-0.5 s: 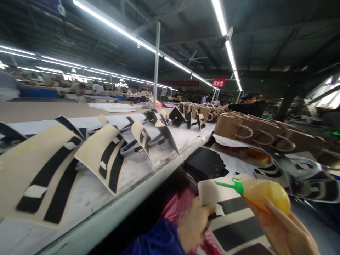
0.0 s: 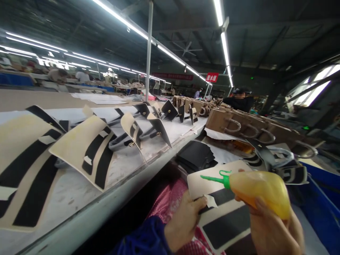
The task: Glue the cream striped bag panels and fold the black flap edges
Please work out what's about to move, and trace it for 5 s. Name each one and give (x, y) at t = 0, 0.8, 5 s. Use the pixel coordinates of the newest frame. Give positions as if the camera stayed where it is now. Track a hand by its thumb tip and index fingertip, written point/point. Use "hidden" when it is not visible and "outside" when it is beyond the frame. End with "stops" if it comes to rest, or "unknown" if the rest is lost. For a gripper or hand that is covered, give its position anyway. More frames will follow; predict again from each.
yellow glue bottle with green nozzle: (257, 190) (238, 202) (265, 204)
cream bag panel with black stripes: (224, 209) (232, 211) (218, 202)
left hand: (219, 199)/(217, 191) (218, 201)/(218, 193) (197, 194)/(197, 185)
right hand: (253, 193)/(256, 180) (232, 211)/(243, 193) (259, 197)/(283, 196)

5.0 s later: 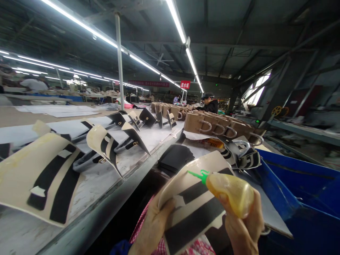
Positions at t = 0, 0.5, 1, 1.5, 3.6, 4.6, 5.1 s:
yellow glue bottle with green nozzle: (228, 191) (244, 176) (251, 176) (260, 190) (231, 171) (255, 195) (299, 213)
cream bag panel with black stripes: (194, 200) (196, 202) (199, 203) (200, 204) (158, 134) stops
cream bag panel with black stripes: hidden hidden hidden hidden (221, 184) (194, 195) (207, 182)
left hand: (175, 197)/(176, 188) (172, 197)/(175, 186) (173, 199)/(178, 190) (174, 197)/(179, 192) (168, 146)/(163, 139) (185, 183)/(189, 180) (182, 176)/(184, 176)
right hand: (223, 186)/(239, 180) (229, 174)/(252, 171) (235, 173)/(259, 174) (242, 188)/(271, 187) (233, 167)/(229, 166) (263, 202)/(238, 183) (300, 213)/(285, 199)

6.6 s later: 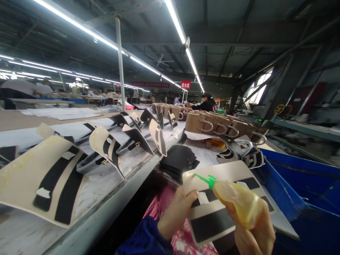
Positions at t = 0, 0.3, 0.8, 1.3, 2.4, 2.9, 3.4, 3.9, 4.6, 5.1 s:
yellow glue bottle with green nozzle: (237, 200) (237, 199) (238, 199) (246, 188) (253, 190) (258, 187) (270, 182) (264, 192) (273, 185) (276, 198)
cream bag panel with black stripes: (224, 200) (224, 198) (218, 197) (214, 198) (208, 197) (208, 199) (212, 200) (209, 201) (211, 202) (207, 186)
left hand: (202, 192)/(205, 185) (201, 189)/(202, 181) (199, 189)/(203, 186) (202, 191)/(202, 185) (196, 190)/(197, 183) (194, 189)/(195, 182) (193, 189)/(196, 182) (193, 189)/(194, 182) (191, 190)/(194, 181) (189, 179)/(190, 175)

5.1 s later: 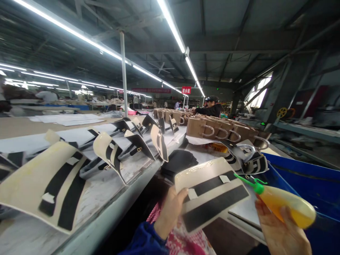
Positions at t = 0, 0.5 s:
yellow glue bottle with green nozzle: (281, 205) (286, 217)
cream bag panel with black stripes: (210, 193) (186, 154)
left hand: (190, 185)/(192, 180) (181, 150)/(179, 148)

